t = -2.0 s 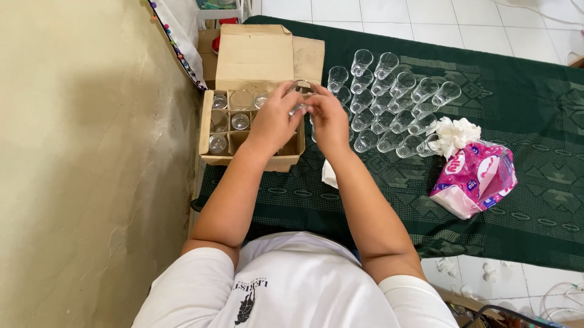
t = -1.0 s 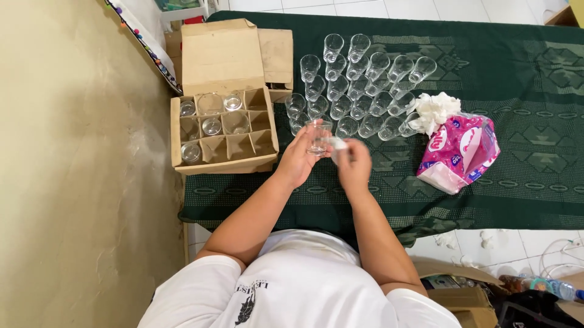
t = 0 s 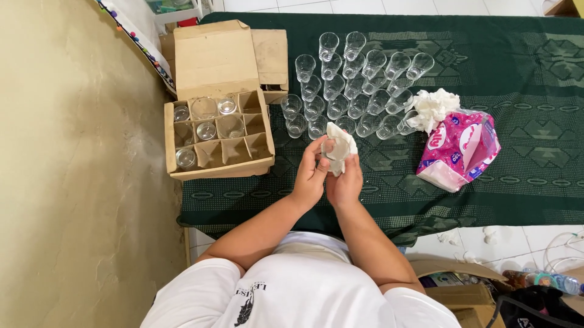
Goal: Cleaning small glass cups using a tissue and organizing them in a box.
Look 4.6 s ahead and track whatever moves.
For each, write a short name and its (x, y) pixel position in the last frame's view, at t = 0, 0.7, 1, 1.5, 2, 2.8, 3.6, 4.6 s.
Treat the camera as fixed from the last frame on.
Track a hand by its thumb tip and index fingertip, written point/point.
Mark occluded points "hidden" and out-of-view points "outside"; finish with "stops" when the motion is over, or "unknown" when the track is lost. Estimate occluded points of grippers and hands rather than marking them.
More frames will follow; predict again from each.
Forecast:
small clear glass cup: (334, 149) (334, 147) (329, 153) (325, 156) (333, 164) (328, 157) (330, 162) (327, 152)
white wiping tissue: (341, 146) (344, 145) (345, 151) (338, 154) (329, 148) (359, 145) (329, 167) (333, 153)
left hand: (325, 161)/(323, 139) (324, 156)/(320, 134) (335, 169)/(330, 139) (342, 172)/(325, 143) (347, 183)/(337, 148) (335, 171)/(327, 145) (333, 173)/(338, 155) (327, 156)/(326, 139)
right hand: (350, 154)/(349, 138) (346, 157)/(351, 141) (343, 163)/(349, 142) (340, 167)/(346, 148) (343, 157)/(330, 155) (367, 154)/(371, 152) (328, 180)/(326, 172) (328, 166)/(324, 162)

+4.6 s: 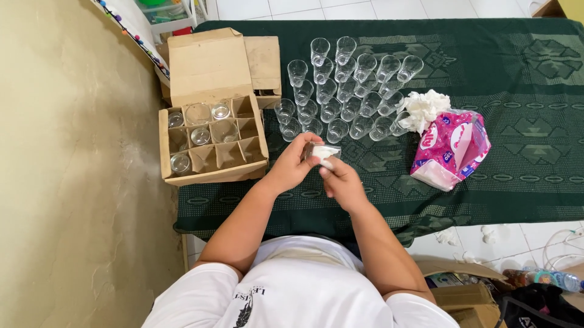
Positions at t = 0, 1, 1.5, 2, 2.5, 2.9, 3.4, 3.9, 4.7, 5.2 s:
small clear glass cup: (321, 155) (329, 146) (319, 165) (319, 154) (325, 149) (317, 170) (322, 165) (312, 163) (323, 152) (332, 168)
white wiping tissue: (326, 155) (334, 147) (318, 163) (323, 156) (330, 150) (313, 170) (323, 163) (373, 136) (344, 146) (339, 149)
left hand: (321, 158)/(319, 141) (324, 161)/(323, 134) (309, 139)/(315, 159) (317, 155)/(318, 141) (331, 165)/(324, 133) (311, 147)/(316, 161) (334, 165)/(328, 154) (304, 161)/(318, 152) (324, 171)/(321, 137) (335, 179)/(329, 149)
right hand: (323, 169)/(319, 164) (332, 158)/(328, 154) (327, 172)/(325, 169) (317, 171)/(315, 164) (332, 156)/(327, 161) (322, 181)/(323, 178) (317, 179)/(326, 183) (360, 138)/(374, 143) (358, 146)/(345, 134) (351, 150)/(344, 152)

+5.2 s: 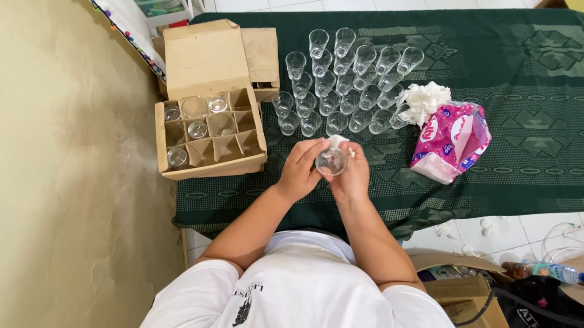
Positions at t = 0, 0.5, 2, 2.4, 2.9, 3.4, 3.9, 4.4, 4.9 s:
small clear glass cup: (330, 161) (310, 138) (349, 152) (409, 137) (404, 139) stops
white wiping tissue: (338, 143) (333, 149) (361, 146) (418, 139) (415, 139) (369, 132) (261, 111) (234, 121) (236, 120)
small clear glass cup: (222, 124) (222, 124) (222, 124) (222, 124) (222, 124) (222, 124) (218, 125) (213, 126) (209, 127)
left hand: (333, 173)/(327, 142) (314, 156)/(309, 122) (348, 157)/(345, 134) (404, 166)/(401, 136) (406, 158)/(397, 134) (365, 155)/(362, 127) (233, 129)/(228, 128) (229, 137)/(227, 139) (229, 135)/(224, 136)
right hand: (350, 143)/(342, 146) (341, 147)/(337, 141) (341, 159)/(358, 140) (398, 141)/(422, 133) (410, 151)/(419, 131) (362, 144)/(371, 128) (270, 121)/(262, 99) (240, 132)/(232, 126) (236, 132)/(230, 125)

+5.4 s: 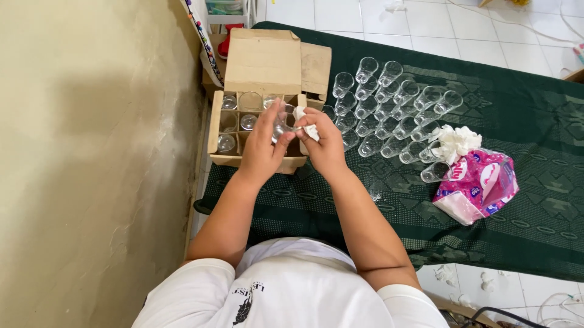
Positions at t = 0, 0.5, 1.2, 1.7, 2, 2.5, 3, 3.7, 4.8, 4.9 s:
white wiping tissue: (308, 126) (370, 143) (364, 147) (375, 154) (377, 154) (383, 152) (374, 153) (366, 155) (350, 172) (346, 178)
small clear glass cup: (286, 121) (352, 144) (352, 142) (364, 152) (371, 157) (368, 152) (361, 154) (369, 178) (352, 170) (349, 178)
left hand: (293, 132)/(278, 101) (349, 143)/(344, 128) (354, 149)/(348, 128) (362, 162)/(359, 138) (366, 163)/(359, 138) (377, 170)/(368, 136) (380, 175)/(362, 141) (383, 196)/(382, 166) (359, 180)/(362, 159) (352, 153)/(357, 166)
right hand: (297, 129)/(298, 124) (363, 150)/(374, 132) (355, 166)/(369, 148) (369, 168)/(388, 152) (391, 168)/(382, 150) (384, 168)/(391, 148) (376, 166)/(382, 147) (376, 166)/(368, 160) (341, 192)/(353, 180) (341, 194)/(354, 189)

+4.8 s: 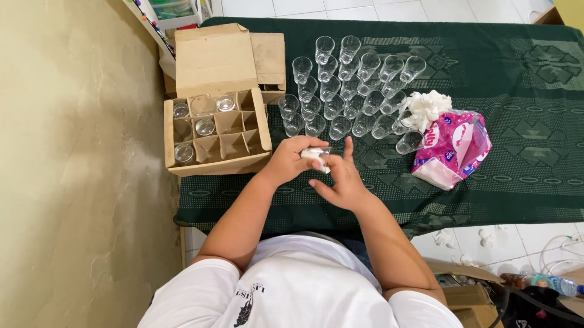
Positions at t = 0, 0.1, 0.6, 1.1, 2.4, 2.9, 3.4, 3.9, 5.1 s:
white wiping tissue: (316, 158) (314, 164) (332, 161) (318, 166) (337, 158) (327, 171) (336, 155) (330, 156) (328, 161)
small clear glass cup: (317, 156) (317, 164) (333, 159) (321, 165) (334, 157) (330, 172) (335, 154) (331, 156) (329, 161)
left hand: (324, 165)/(326, 142) (314, 138)/(324, 150) (330, 154)/(333, 147) (318, 133)/(327, 158) (329, 159)/(336, 146) (323, 152)/(326, 165) (326, 157)/(328, 140) (325, 149)/(331, 141) (317, 144)/(326, 149)
right hand: (311, 180)/(320, 166) (313, 181)/(324, 174) (330, 174)/(347, 154) (315, 180)/(313, 179) (343, 164)/(349, 141) (325, 187)/(330, 177) (337, 165)/(361, 141) (331, 164)/(353, 139) (320, 178)/(347, 148)

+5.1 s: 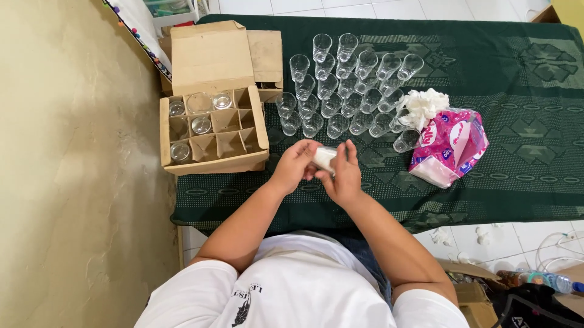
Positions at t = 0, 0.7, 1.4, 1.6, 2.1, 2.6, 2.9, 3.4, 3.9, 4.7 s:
white wiping tissue: (325, 159) (352, 132) (338, 149) (353, 144) (335, 165) (324, 170) (331, 167) (330, 172) (354, 135) (331, 151)
small clear glass cup: (326, 159) (322, 138) (322, 158) (332, 174) (329, 167) (322, 165) (327, 166) (317, 173) (342, 147) (327, 154)
left hand: (313, 142)/(322, 146) (314, 141)/(313, 139) (340, 175)/(322, 137) (347, 193)/(336, 158) (343, 191)/(334, 153) (334, 190)/(328, 149) (326, 167)/(332, 148) (326, 167)/(330, 152) (332, 132)/(345, 130) (327, 121)/(337, 147)
right hand: (317, 175)/(343, 145) (350, 146)/(356, 145) (336, 154)/(343, 147) (349, 151)/(358, 141) (345, 149)/(343, 162) (307, 191)/(325, 172) (307, 180)/(314, 162) (324, 198)/(331, 179) (343, 130)/(341, 144) (323, 150)/(334, 160)

